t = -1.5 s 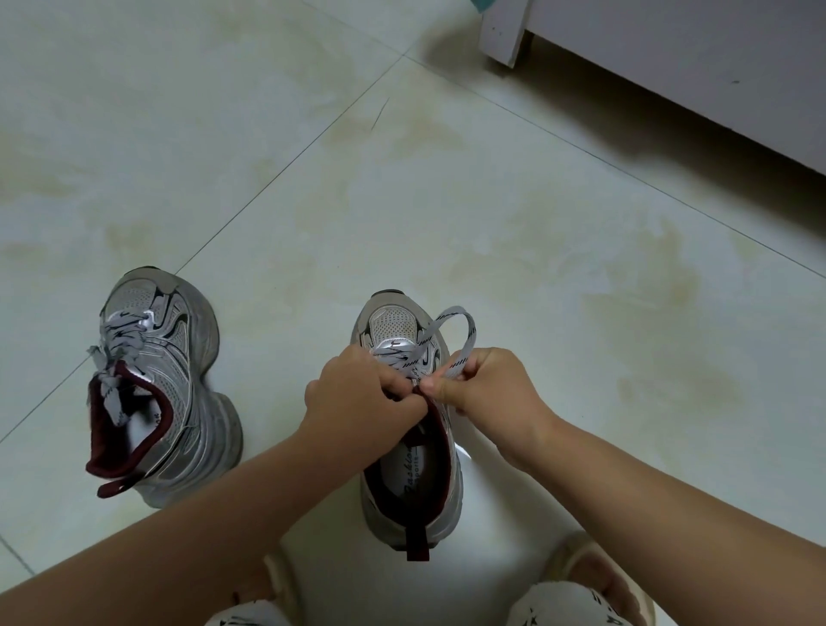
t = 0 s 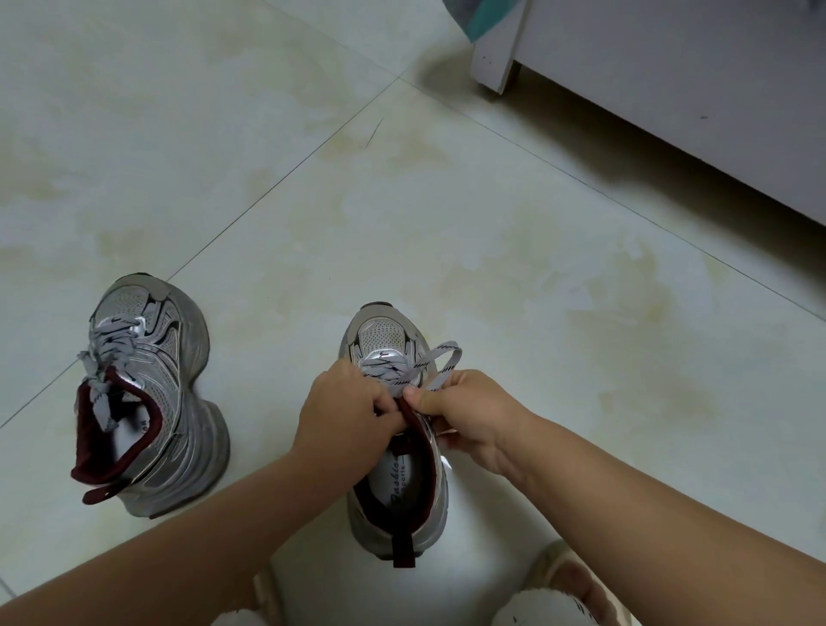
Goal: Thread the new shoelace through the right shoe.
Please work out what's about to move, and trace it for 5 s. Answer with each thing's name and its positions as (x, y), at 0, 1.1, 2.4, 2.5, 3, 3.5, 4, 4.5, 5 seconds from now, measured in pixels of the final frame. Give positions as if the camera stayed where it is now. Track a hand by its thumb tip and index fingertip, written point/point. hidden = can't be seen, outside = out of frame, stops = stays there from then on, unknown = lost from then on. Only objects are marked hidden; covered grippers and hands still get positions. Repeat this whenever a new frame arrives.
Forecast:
gray sneaker with maroon lining: (395, 439) (380, 453) (377, 433) (377, 433) (376, 429) (380, 430) (383, 429) (383, 437) (388, 434)
gray patterned shoelace: (408, 368) (357, 380) (380, 365) (376, 375) (368, 370) (375, 369) (370, 366) (375, 372) (372, 381)
left hand: (408, 403)/(399, 412) (396, 323)/(392, 344) (331, 371)/(322, 395) (330, 369)/(321, 386) (348, 384)/(342, 400) (357, 378)/(336, 395) (372, 393)/(363, 394) (375, 398)/(366, 400) (357, 413)/(354, 398)
right hand: (395, 397)/(398, 399) (385, 354)/(396, 393) (392, 332)/(395, 339) (371, 358)/(393, 320) (371, 409)/(364, 403) (371, 410)/(367, 412) (371, 414)/(377, 425) (372, 405)/(374, 418) (399, 368)/(399, 396)

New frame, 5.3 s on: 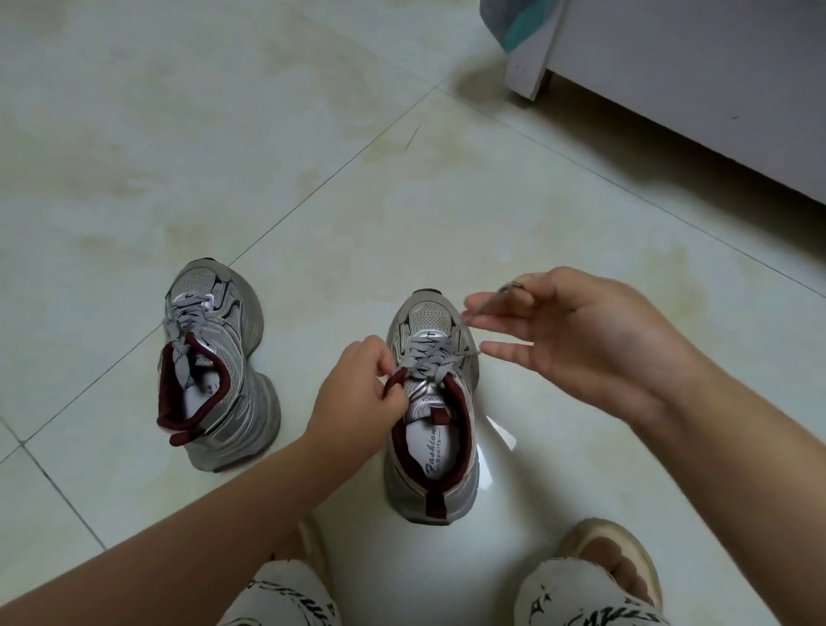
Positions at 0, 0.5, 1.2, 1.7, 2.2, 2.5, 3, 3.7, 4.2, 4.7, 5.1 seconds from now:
gray patterned shoelace: (435, 355) (460, 341) (434, 363) (437, 358) (436, 357) (438, 358) (436, 356) (438, 360) (428, 373) (407, 365) (408, 357)
left hand: (390, 387)/(392, 378) (454, 350)/(452, 359) (368, 348)/(366, 335) (446, 377)/(444, 383) (460, 387)/(452, 396) (449, 391)/(450, 392) (450, 393)/(453, 390) (428, 381)/(420, 387) (389, 392)/(399, 381) (400, 371)/(387, 380) (393, 370)/(383, 380)
right hand: (510, 290)/(530, 307) (477, 266)/(470, 271) (480, 370)/(468, 372) (469, 367)/(452, 367) (467, 372)/(455, 378) (466, 379)/(453, 381) (456, 386)/(459, 388) (454, 399)/(465, 349) (505, 334)/(510, 320) (405, 342)/(412, 353) (402, 346)/(407, 331)

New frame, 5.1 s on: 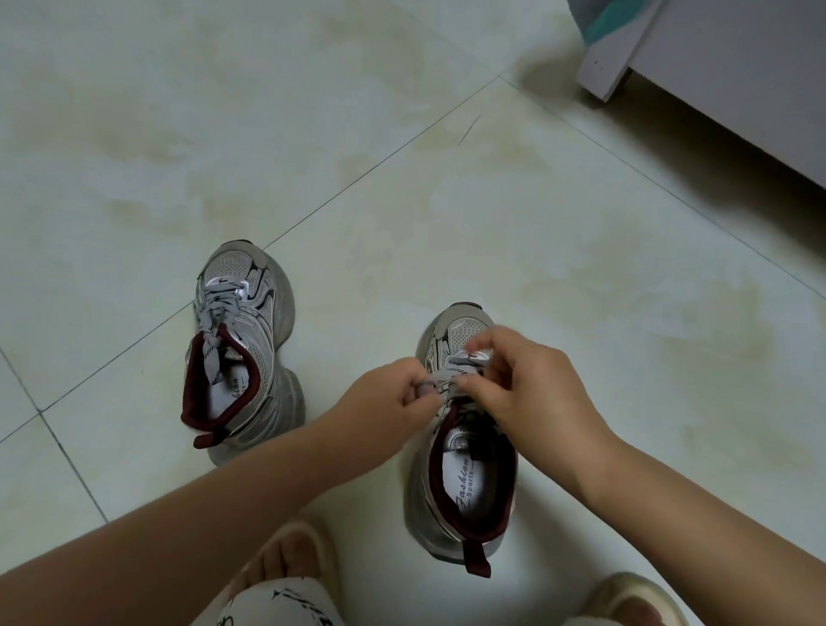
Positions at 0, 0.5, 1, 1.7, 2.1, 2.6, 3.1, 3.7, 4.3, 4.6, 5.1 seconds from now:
gray patterned shoelace: (453, 378) (458, 383) (460, 378) (466, 394) (470, 398) (466, 412) (466, 405) (464, 404) (463, 411) (464, 410) (470, 414)
left hand: (435, 390)/(427, 403) (426, 406)/(427, 409) (445, 404)/(431, 409) (427, 426)/(420, 416) (425, 374)/(432, 383) (441, 352)/(438, 362) (447, 373)/(445, 374) (425, 372)/(441, 385) (455, 375)/(456, 382) stops
right hand: (452, 368)/(461, 353) (448, 417)/(442, 417) (451, 414)/(446, 426) (519, 389)/(536, 406) (508, 349)/(507, 363) (473, 366)/(480, 377) (470, 359)/(469, 365) (488, 375)/(480, 377) (474, 381)/(458, 384) (484, 388)/(468, 381) (464, 386)/(475, 399)

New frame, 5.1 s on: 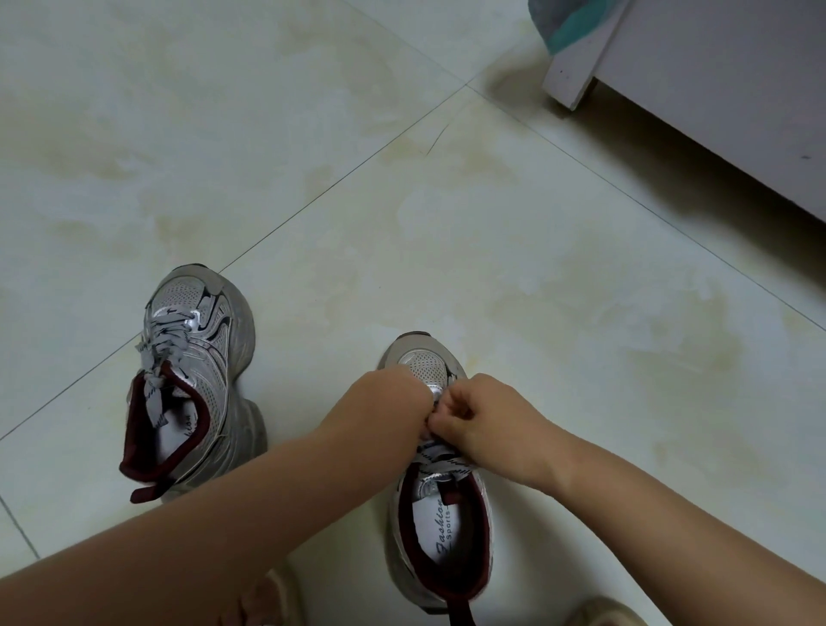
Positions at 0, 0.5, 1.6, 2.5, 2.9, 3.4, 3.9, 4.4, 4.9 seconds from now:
gray sneaker with maroon lining: (435, 475) (437, 476) (434, 480) (427, 489) (426, 482) (415, 471) (415, 471) (420, 477) (422, 479)
gray patterned shoelace: (436, 445) (447, 440) (432, 439) (415, 449) (399, 433) (413, 430) (414, 427) (418, 435) (404, 451)
left hand: (421, 404)/(417, 413) (431, 423)/(416, 418) (398, 426)/(399, 438) (383, 460)/(380, 465) (402, 445)/(390, 469) (377, 438)/(369, 448) (374, 419)/(370, 431) (389, 424)/(381, 443) (428, 492)/(433, 406)
right hand: (428, 417)/(440, 431) (459, 421)/(451, 423) (451, 430)/(460, 436) (498, 428)/(500, 436) (401, 423)/(408, 434) (449, 417)/(454, 433) (445, 410)/(454, 425) (442, 412)/(450, 433) (410, 432)/(410, 420)

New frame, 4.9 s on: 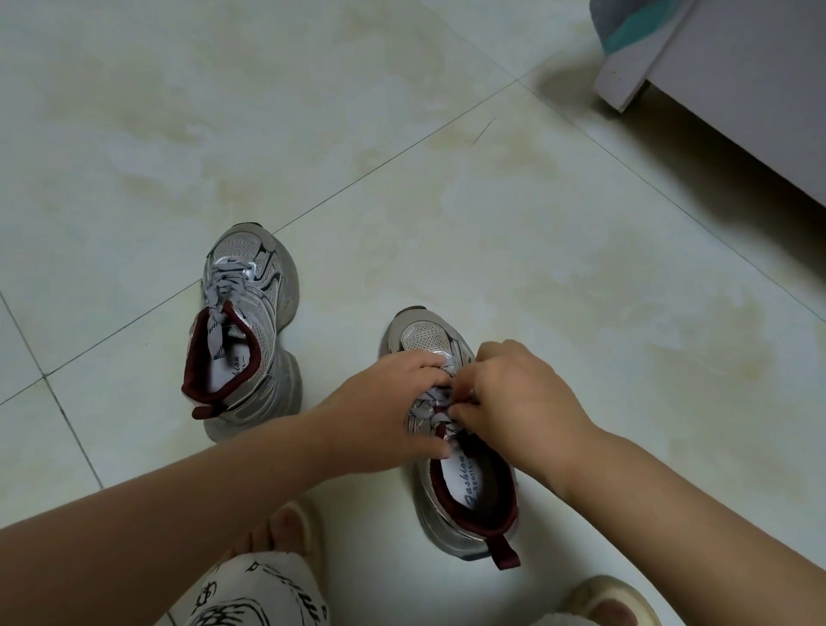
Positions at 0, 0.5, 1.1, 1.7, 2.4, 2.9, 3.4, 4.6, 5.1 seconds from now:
gray patterned shoelace: (435, 407) (458, 401) (457, 403) (469, 399) (453, 399) (460, 404) (463, 399) (471, 386) (455, 389)
left hand: (455, 445)/(465, 370) (452, 444)/(459, 372) (452, 445)/(456, 373) (456, 413)/(448, 397) (427, 409)/(426, 418) (454, 395)/(436, 413) (480, 384)/(426, 399) (448, 432)/(469, 374) (440, 352)/(460, 371)
right hand: (443, 388)/(443, 379) (497, 374)/(503, 398) (459, 377)/(490, 409) (462, 362)/(486, 383) (469, 390)/(477, 396) (478, 387)/(483, 398) (464, 384)/(477, 398) (563, 298)/(565, 314) (463, 410)/(474, 409)

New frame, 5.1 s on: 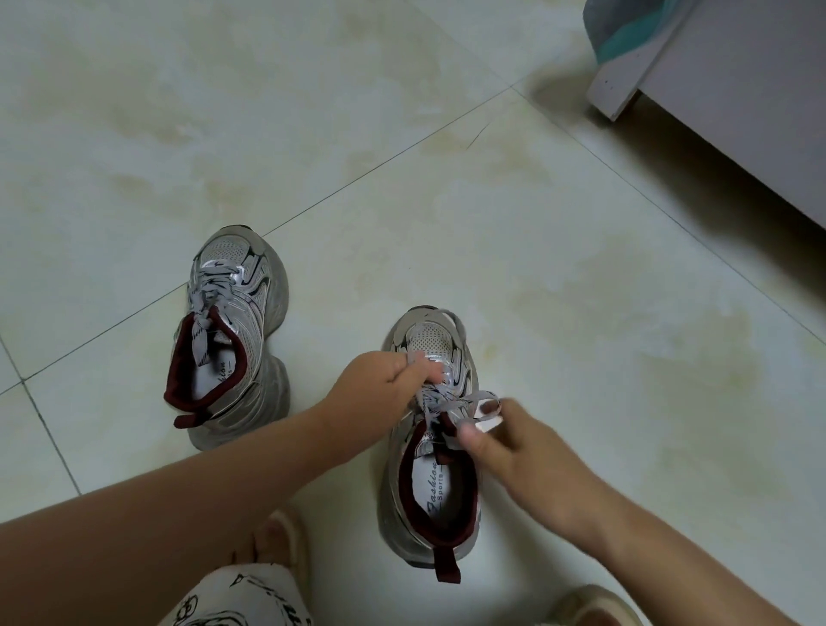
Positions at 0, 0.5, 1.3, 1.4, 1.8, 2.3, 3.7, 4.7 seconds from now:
gray sneaker with maroon lining: (430, 438) (433, 448) (440, 467) (441, 469) (436, 432) (433, 418) stops
gray patterned shoelace: (445, 399) (439, 401) (444, 395) (442, 383) (452, 322) (427, 365) (433, 376) (435, 362)
left hand: (431, 361)/(450, 381) (434, 391)/(444, 379) (456, 367)/(476, 387) (453, 362)/(477, 378) (464, 319)/(468, 308) (428, 329)/(422, 356) (452, 341)/(448, 352) (425, 323)/(415, 337)
right hand: (453, 421)/(464, 420) (509, 401)/(595, 456) (457, 401)/(447, 397) (440, 423)/(447, 436) (442, 356)/(434, 379) (457, 388)/(427, 391) (488, 341)/(470, 318) (444, 374)/(450, 397)

